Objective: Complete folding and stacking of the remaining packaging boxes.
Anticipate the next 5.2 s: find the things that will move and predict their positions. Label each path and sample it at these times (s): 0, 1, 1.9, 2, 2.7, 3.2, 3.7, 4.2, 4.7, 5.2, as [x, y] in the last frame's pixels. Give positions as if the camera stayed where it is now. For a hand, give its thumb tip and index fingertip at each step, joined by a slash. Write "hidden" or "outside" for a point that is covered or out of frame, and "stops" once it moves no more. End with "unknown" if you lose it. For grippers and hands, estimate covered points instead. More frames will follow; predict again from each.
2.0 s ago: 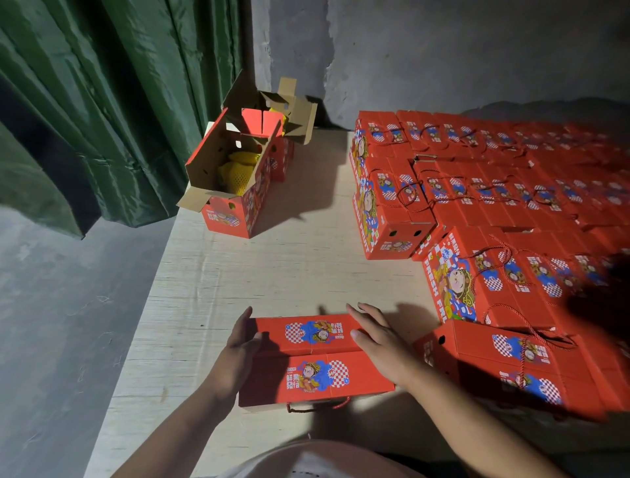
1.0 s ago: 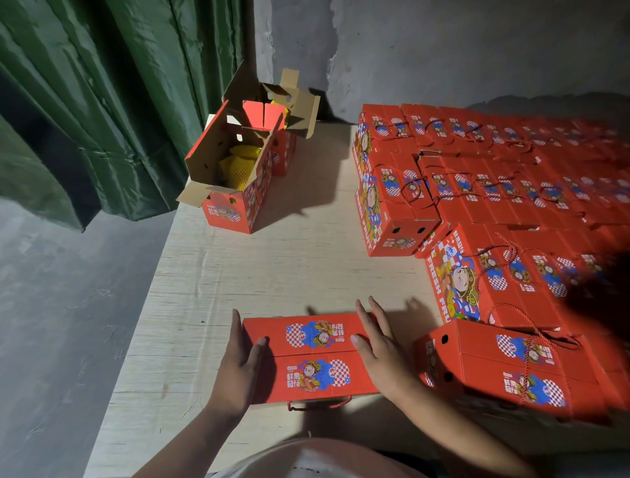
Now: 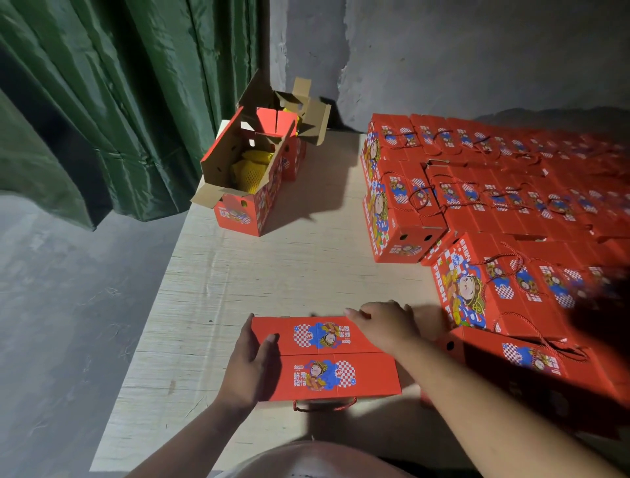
red fruit gift box with rope handles: [325, 359] [322, 359] [321, 361] [321, 361] [328, 360] [323, 364] [324, 315] [362, 276] [405, 280] [407, 277]
left hand: [272, 333]/[261, 312] [272, 333]/[271, 322] [252, 434]/[269, 429] [282, 433]/[289, 417] [335, 384]/[348, 358] [297, 377]/[301, 388] [292, 371]/[278, 348] [353, 290]/[343, 300] [395, 290]/[369, 280] [400, 289]/[377, 279]
right hand: [348, 305]/[372, 328] [334, 404]/[317, 373] [341, 446]/[324, 422] [340, 447]/[323, 421] [333, 396]/[333, 390] [334, 320]/[331, 298] [331, 267]/[325, 254] [376, 232]/[371, 227] [431, 244]/[425, 233] [431, 260]/[428, 246]

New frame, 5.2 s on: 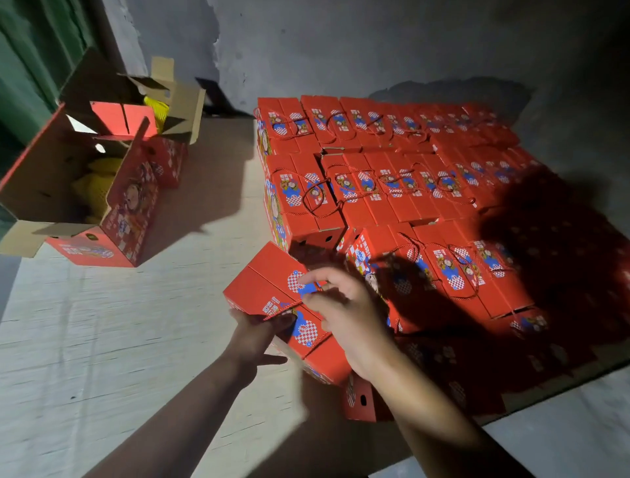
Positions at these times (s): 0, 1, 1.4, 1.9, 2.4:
red fruit gift box with rope handles: [292, 309] [334, 319] [351, 290] [354, 290] [355, 293]
left hand: [293, 318]/[268, 307] [331, 335]/[304, 309] [344, 300]/[319, 279] [337, 295]/[320, 279] [343, 329]/[333, 300]
right hand: [306, 297]/[299, 284] [344, 276]/[343, 265] [365, 258]/[364, 246] [368, 252]/[356, 241] [444, 310]/[470, 290]

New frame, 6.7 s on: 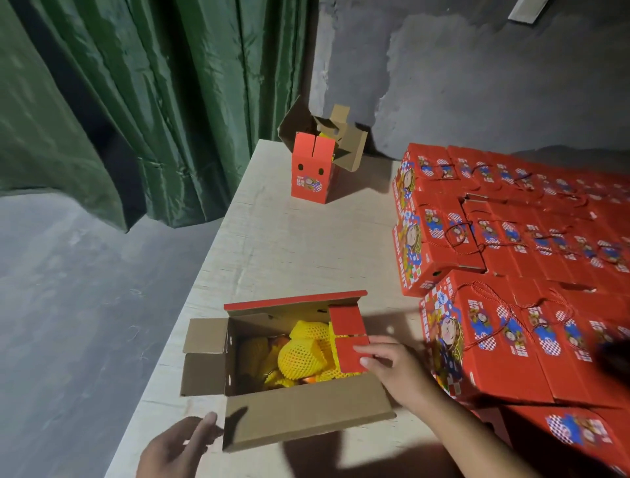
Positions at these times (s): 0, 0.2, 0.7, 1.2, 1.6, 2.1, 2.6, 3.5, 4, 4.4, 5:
left hand: [216, 411]/[222, 432] [215, 403]/[202, 392] [234, 408]/[248, 384] [232, 381]/[229, 372] [227, 386]/[236, 343] [204, 329]/[237, 298] [231, 331]/[241, 321] [262, 407]/[261, 351] [260, 401]/[263, 349] [275, 401]/[257, 342] [278, 383]/[255, 355]
right hand: [361, 360]/[352, 349] [361, 363]/[349, 351] [398, 384]/[361, 355] [360, 403]/[352, 359] [351, 397]/[345, 359] [351, 393]/[346, 358] [353, 344]/[354, 326] [345, 384]/[349, 329] [345, 389]/[349, 335] stops

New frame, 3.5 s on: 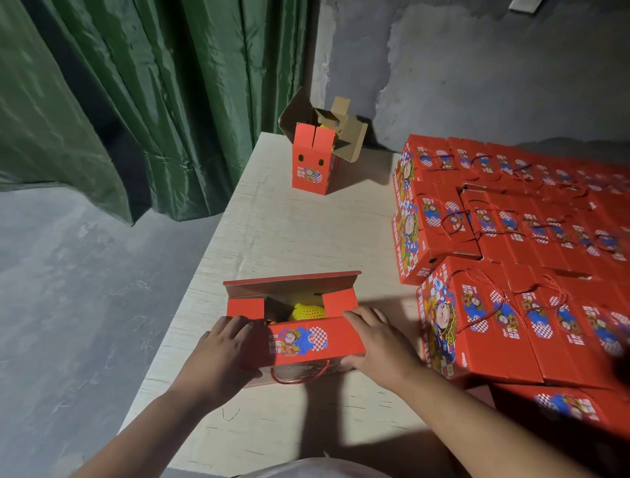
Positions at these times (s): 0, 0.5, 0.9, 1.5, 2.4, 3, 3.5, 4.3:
red fruit gift box with rope handles: [293, 333] [295, 334] [295, 332] [296, 334] [297, 337] [313, 342] [328, 346] [335, 353]
left hand: [258, 382]/[258, 329] [257, 376]/[260, 327] [270, 373]/[254, 320] [273, 357]/[253, 333] [272, 370]/[241, 319] [293, 383]/[255, 320] [311, 387]/[272, 321] [313, 371]/[291, 328]
right hand: [339, 361]/[344, 310] [338, 366]/[343, 316] [339, 360]/[344, 314] [339, 363]/[341, 317] [346, 361]/[343, 319] [361, 371]/[356, 328] [373, 384]/[372, 336] [379, 387]/[376, 343]

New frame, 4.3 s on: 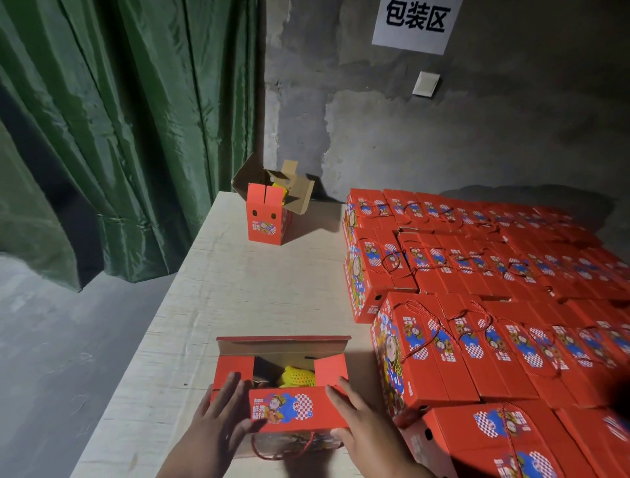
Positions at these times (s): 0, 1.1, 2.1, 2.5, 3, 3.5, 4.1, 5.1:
left hand: [259, 415]/[240, 375] [232, 384]/[211, 334] [261, 377]/[263, 342] [256, 377]/[261, 347] [249, 373]/[237, 361] [238, 413]/[218, 424] [267, 443]/[266, 447] [263, 407]/[270, 422]
right hand: [330, 426]/[325, 381] [332, 388]/[340, 342] [309, 375]/[307, 342] [306, 383]/[305, 348] [316, 376]/[311, 345] [277, 356]/[294, 331] [290, 369]/[282, 340] [298, 348]/[285, 327]

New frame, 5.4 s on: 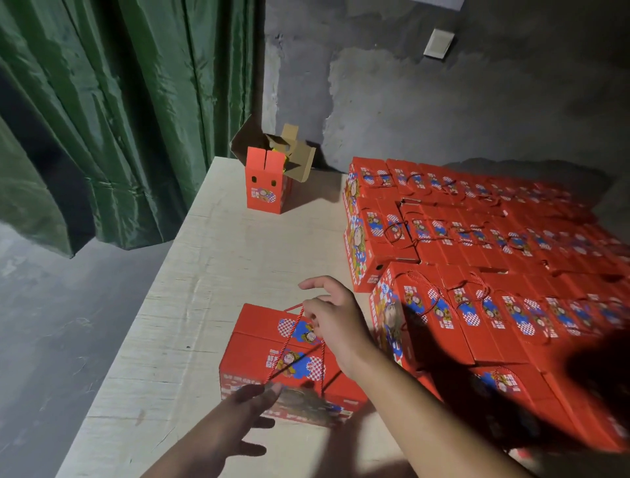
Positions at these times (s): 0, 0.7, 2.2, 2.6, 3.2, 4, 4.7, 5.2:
red fruit gift box with rope handles: [293, 361] [313, 315] [316, 305] [319, 275] [323, 242] [334, 183] stops
left hand: [285, 384]/[276, 388] [314, 394]/[283, 311] [304, 372]/[307, 320] unknown
right hand: [309, 308]/[298, 289] [315, 279]/[308, 264] [313, 357]/[319, 316] unknown

